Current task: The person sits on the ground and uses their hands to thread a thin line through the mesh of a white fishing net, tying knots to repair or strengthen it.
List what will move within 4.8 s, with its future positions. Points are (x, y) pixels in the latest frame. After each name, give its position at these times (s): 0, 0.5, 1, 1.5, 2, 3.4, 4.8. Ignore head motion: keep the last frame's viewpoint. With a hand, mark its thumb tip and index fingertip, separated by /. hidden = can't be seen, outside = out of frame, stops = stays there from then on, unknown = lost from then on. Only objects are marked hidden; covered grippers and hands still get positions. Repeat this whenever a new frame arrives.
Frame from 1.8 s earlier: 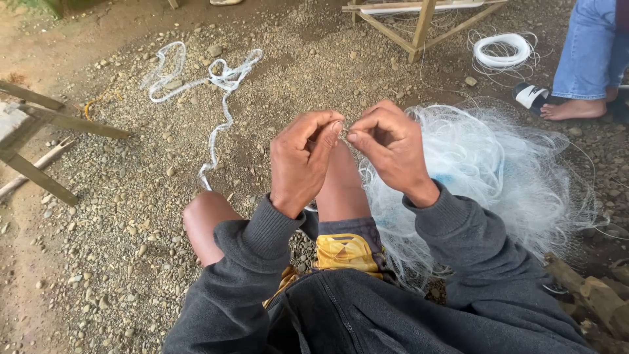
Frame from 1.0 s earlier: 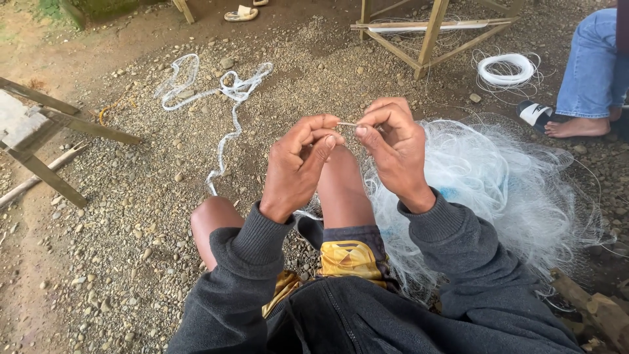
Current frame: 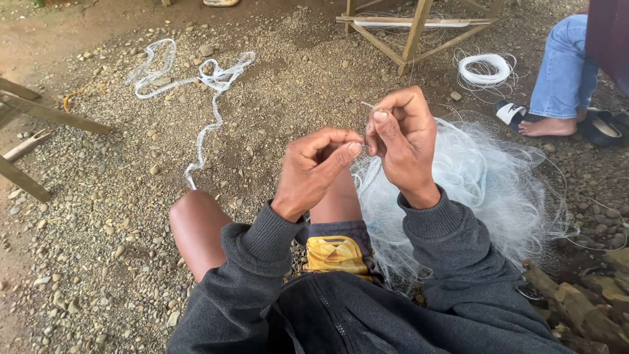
white fishing net: (464, 187) (465, 186) (463, 181) (462, 178) (455, 181) (428, 188) (434, 162)
thin needle with clear line: (371, 106) (368, 110) (345, 140) (337, 147) (331, 136) (322, 132) (317, 144)
left hand: (364, 143)/(366, 134) (351, 144)/(352, 142) (327, 141)/(329, 146) (327, 142)/(330, 142) (308, 135)/(313, 128) (304, 130)/(309, 126) (309, 142)/(313, 138)
right hand: (379, 109)/(379, 108) (376, 114)/(376, 113) (356, 139)/(357, 142) (346, 149)/(344, 149) (343, 143)/(341, 142) (422, 164)/(418, 130) (328, 148)/(320, 145)

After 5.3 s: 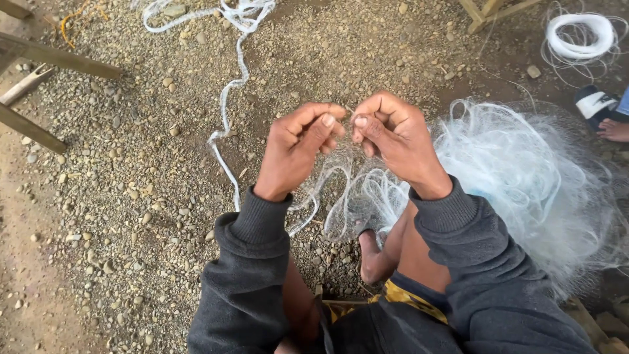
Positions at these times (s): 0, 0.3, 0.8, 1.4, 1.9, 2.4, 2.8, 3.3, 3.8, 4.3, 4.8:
white fishing net: (506, 182) (516, 197) (453, 226) (479, 263) (589, 290) (519, 274) (504, 258) (497, 250) (505, 261) (496, 260) (494, 264)
thin needle with clear line: (351, 111) (368, 113) (441, 94) (490, 80) (420, 187) (368, 210) (372, 202) (370, 230) (362, 233) (346, 237) (353, 242)
left hand: (327, 119)/(342, 110) (333, 146)/(336, 123) (293, 145)/(300, 145) (210, 254)/(221, 221) (215, 307)/(218, 291) (346, 260)/(346, 235) (349, 252)/(354, 247) (343, 262)/(346, 248) (334, 263)/(338, 259) (328, 268)/(334, 259) (329, 275)/(334, 267)
right hand: (357, 116)/(353, 119) (371, 115)/(368, 116) (445, 102)/(443, 111) (499, 76)/(500, 86) (429, 199)/(422, 192) (374, 213)/(371, 207) (379, 205)/(375, 201) (375, 231)/(372, 230) (371, 233)/(368, 232) (355, 233)/(352, 233) (364, 239)/(359, 240)

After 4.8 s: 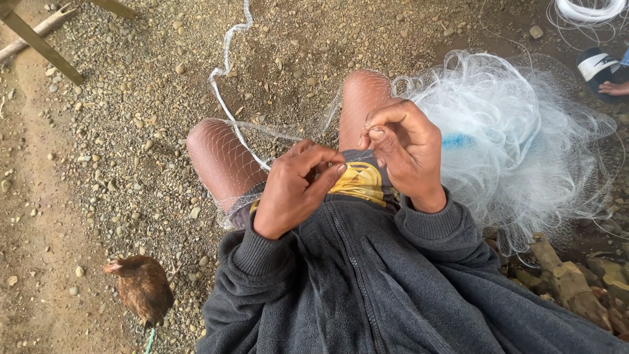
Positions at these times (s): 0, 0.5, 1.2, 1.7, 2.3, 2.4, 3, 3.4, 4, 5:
white fishing net: (496, 143) (501, 143) (518, 146) (521, 147) (512, 150) (511, 148) (510, 152) (514, 152) (510, 155) (521, 154)
thin needle with clear line: (365, 128) (346, 135) (345, 133) (338, 134) (330, 141) (329, 144) (333, 135) (352, 102) (355, 104) (344, 118)
left hand: (339, 165)/(345, 159) (326, 148)/(331, 151) (316, 148)/(322, 153) (321, 144)/(328, 148) (309, 134)/(317, 139) (308, 133)/(317, 138) (318, 142)/(324, 137) (303, 134)/(301, 112) (331, 141)/(336, 139) (301, 139)/(309, 140)
right hand: (375, 124)/(370, 128) (359, 131)/(354, 134) (358, 128)/(352, 130) (349, 127)/(342, 126) (338, 145)/(331, 135) (340, 148)/(330, 137) (341, 136)/(322, 120) (368, 99)/(359, 99) (365, 99)/(358, 98) (357, 118)/(345, 113)

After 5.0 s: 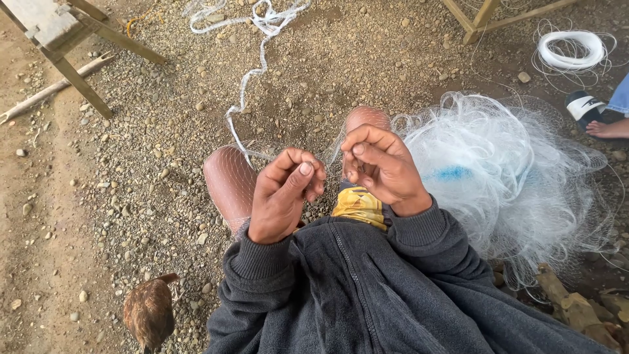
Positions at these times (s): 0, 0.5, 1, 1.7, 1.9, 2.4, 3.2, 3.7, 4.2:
white fishing net: (494, 180) (491, 180) (493, 180) (491, 181) (489, 181) (480, 182) (475, 183) (480, 185) (480, 186)
thin needle with clear line: (344, 149) (328, 161) (331, 162) (323, 159) (329, 150) (342, 137) (326, 162) (329, 144) (338, 129)
left hand: (306, 165)/(313, 166) (313, 158)/(319, 156) (326, 163)/(330, 159) (313, 161)/(320, 158) (308, 159)/(318, 149) (329, 175)/(328, 155) (308, 156)/(316, 163) (307, 157)/(315, 151) (326, 168)/(324, 153)
right hand: (355, 150)/(345, 145) (341, 164)/(331, 156) (341, 167)/(332, 157) (325, 162)/(319, 153) (336, 149)/(334, 147) (350, 135)/(346, 135) (333, 170)/(330, 152) (334, 142)/(329, 135) (347, 125)/(342, 124)

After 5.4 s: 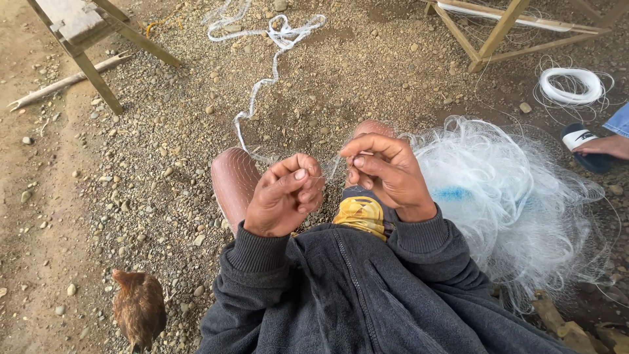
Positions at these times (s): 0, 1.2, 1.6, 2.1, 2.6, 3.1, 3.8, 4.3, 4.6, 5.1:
thin needle with clear line: (341, 155) (336, 166) (324, 160) (340, 151) (347, 146) (343, 154) (352, 145) (367, 126) (367, 122) (376, 114)
left hand: (305, 172)/(313, 170) (330, 166)/(332, 164) (313, 162)/(316, 160) (312, 165)/(318, 158) (333, 171)/(334, 161) (325, 170)/(329, 168) (318, 161)/(327, 159) (327, 158)/(338, 144) (323, 143)/(329, 136) (331, 133)/(335, 133)
right hand: (353, 162)/(344, 153) (343, 170)/(340, 158) (355, 155)/(348, 135) (346, 147)/(343, 148) (353, 140)/(350, 141) (353, 149)/(348, 150) (357, 142)/(353, 143) (374, 123)/(369, 123) (380, 119)/(376, 117) (390, 106)/(385, 107)

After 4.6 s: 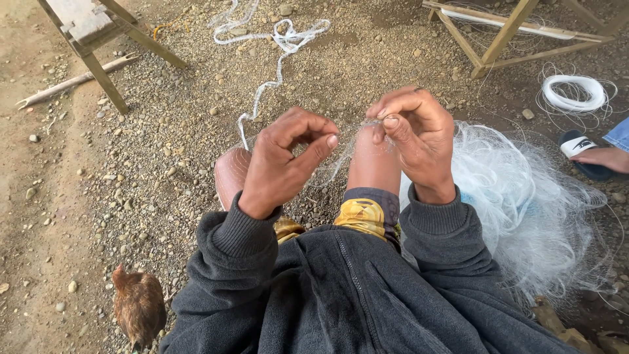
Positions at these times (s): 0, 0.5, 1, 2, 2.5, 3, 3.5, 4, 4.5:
thin needle with clear line: (374, 120) (383, 112) (384, 103) (388, 102) (380, 108) (358, 120) (356, 128) (352, 127) (347, 141)
left hand: (330, 139)/(335, 133) (338, 130)/(342, 130) (333, 123)/(339, 127) (340, 132)/(344, 137) (353, 143)/(356, 133) (327, 122)/(334, 126) (329, 121)/(333, 127) (335, 126)/(338, 133) (336, 139)/(341, 140)
right hand: (386, 116)/(382, 115) (397, 103)/(392, 105) (395, 98)/(388, 99) (401, 98)/(395, 100) (388, 103)/(383, 105) (374, 115)/(370, 117) (363, 132)/(364, 125) (359, 137)/(364, 117) (352, 144)/(357, 112)

